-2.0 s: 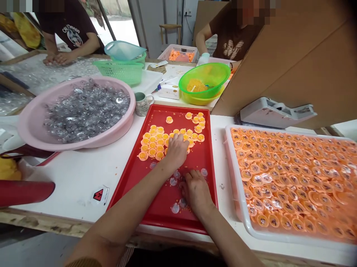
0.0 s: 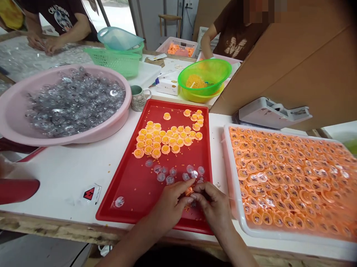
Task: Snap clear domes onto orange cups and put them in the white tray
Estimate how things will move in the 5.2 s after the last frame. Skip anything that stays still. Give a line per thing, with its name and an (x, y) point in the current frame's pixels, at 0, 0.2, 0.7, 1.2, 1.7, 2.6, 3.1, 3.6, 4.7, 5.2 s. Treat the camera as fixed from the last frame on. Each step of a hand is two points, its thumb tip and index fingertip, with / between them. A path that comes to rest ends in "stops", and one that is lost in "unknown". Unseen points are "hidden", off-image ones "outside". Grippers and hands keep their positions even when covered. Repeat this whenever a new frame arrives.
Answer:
orange plastic cup: (189, 191) (191, 193) (191, 193) (193, 192) (195, 193) (214, 187) hidden hidden hidden hidden
clear plastic dome: (190, 193) (192, 194) (192, 192) (193, 193) (196, 197) (214, 191) hidden hidden hidden hidden
orange plastic cup: (188, 141) (188, 141) (188, 141) (188, 141) (188, 141) (188, 141) (188, 141) (190, 139) (160, 180) (156, 178)
left hand: (191, 199)/(198, 179) (193, 199)/(199, 181) (197, 200)/(198, 181) (195, 198)/(199, 181) (194, 196)/(200, 189) unknown
right hand: (195, 192)/(194, 194) (198, 193)/(196, 196) (201, 196)/(196, 199) (199, 192)/(198, 196) (203, 197)/(199, 200) (219, 194)/(217, 188) unknown

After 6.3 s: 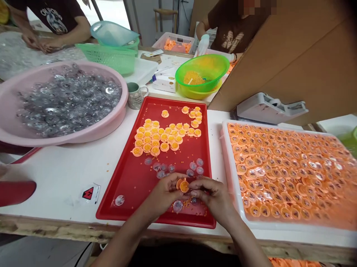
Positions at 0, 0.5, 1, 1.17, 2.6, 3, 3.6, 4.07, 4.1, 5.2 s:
orange plastic cup: (184, 185) (191, 182) (200, 184) (201, 185) (342, 190) hidden hidden hidden hidden hidden
clear plastic dome: (191, 188) (189, 184) (194, 191) (194, 194) (325, 188) hidden hidden hidden hidden hidden
orange plastic cup: (175, 146) (175, 146) (175, 146) (175, 146) hidden hidden (165, 180) (173, 181) (174, 181) (179, 188)
left hand: (192, 193)/(190, 181) (195, 193)/(198, 183) (197, 195)/(201, 184) (197, 197)/(203, 186) unknown
right hand: (192, 191)/(189, 189) (197, 188)/(196, 181) (204, 192)/(200, 193) (204, 193)/(201, 192) (328, 180)/(323, 186) (319, 187)/(322, 193) (193, 168)/(191, 169) (195, 170)/(191, 169) (194, 170)/(191, 168) (189, 194)/(187, 187)

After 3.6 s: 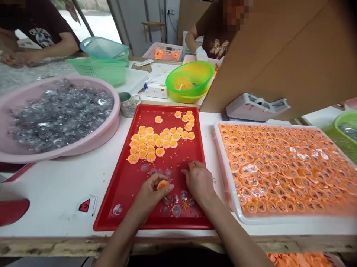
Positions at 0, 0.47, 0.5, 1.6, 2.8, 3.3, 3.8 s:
orange plastic cup: (163, 185) (167, 186) (167, 185) (173, 192) (175, 187) (181, 180) (184, 180)
left hand: (174, 183)/(170, 181) (171, 185)/(172, 181) (172, 185)/(173, 181) (184, 192)/(181, 192) (184, 182)/(184, 186) (178, 177)/(182, 174) (185, 185)/(182, 182)
right hand: (189, 170)/(186, 172) (190, 173)/(187, 172) (189, 172)/(186, 171) (186, 197)/(183, 190) (187, 185)/(192, 186) (184, 188)/(189, 191) (187, 185)/(190, 190)

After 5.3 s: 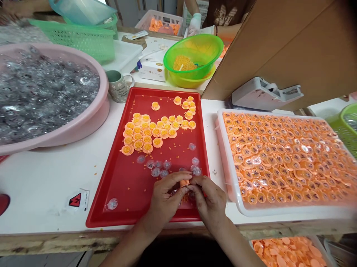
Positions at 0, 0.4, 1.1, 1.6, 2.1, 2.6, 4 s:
orange plastic cup: (184, 182) (184, 182) (179, 181) (209, 173) hidden hidden hidden
clear plastic dome: (185, 185) (185, 185) (179, 184) (209, 176) hidden hidden hidden
orange plastic cup: (158, 142) (158, 142) (158, 142) (158, 142) (160, 141) (159, 146) (183, 186)
left hand: (189, 185)/(193, 178) (188, 185)/(190, 181) (179, 185)/(184, 181) unknown
right hand: (195, 185)/(189, 186) (193, 185)/(188, 187) (186, 184)/(182, 181) (212, 179)/(210, 175) (294, 167)/(290, 172) (194, 153)/(185, 151) (193, 183)/(188, 187)

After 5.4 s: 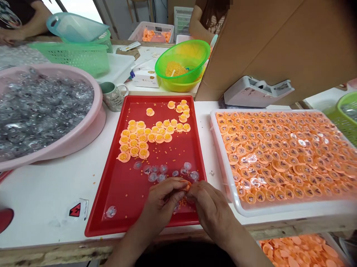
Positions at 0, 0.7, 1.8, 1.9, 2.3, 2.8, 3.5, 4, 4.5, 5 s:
orange plastic cup: (186, 187) (183, 189) (258, 174) (273, 174) (232, 181) (226, 185) (257, 203) outside hidden hidden
clear plastic dome: (186, 189) (184, 193) (203, 175) (210, 174) (199, 178) (196, 181) (213, 196) (353, 177) hidden hidden
orange plastic cup: (144, 154) (144, 154) (144, 154) (144, 154) (144, 154) (144, 154) (144, 154) (142, 155) (141, 156) (151, 166)
right hand: (195, 198)/(185, 197) (195, 196)/(190, 186) (208, 176)/(201, 169) (218, 176)/(206, 169) (217, 188)/(216, 173) (209, 186)/(206, 174) (215, 198)/(209, 192) (356, 166)/(346, 171) unknown

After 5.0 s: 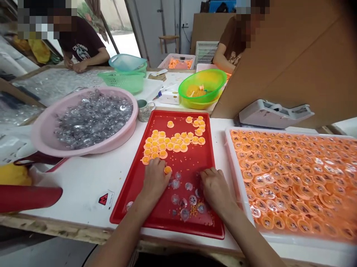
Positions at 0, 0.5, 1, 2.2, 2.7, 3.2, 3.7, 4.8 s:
orange plastic cup: (167, 170) (172, 178) (189, 185) (199, 184) (200, 185) (198, 185) (202, 189) outside
clear plastic dome: hidden (197, 188) (203, 191) (199, 190) (199, 190) (197, 191) (201, 193) outside
left hand: (167, 168)/(166, 171) (179, 177)/(178, 173) (191, 179)/(195, 177) (199, 191)/(203, 188) (202, 193)/(204, 189) (199, 192)/(198, 184) (202, 195)/(208, 189) unknown
right hand: (207, 179)/(200, 182) (196, 187)/(196, 184) (203, 190)/(207, 191) (203, 190)/(204, 191) (204, 190)/(204, 195) (204, 193)/(203, 194) (209, 199)/(203, 197) (353, 193)/(346, 197)

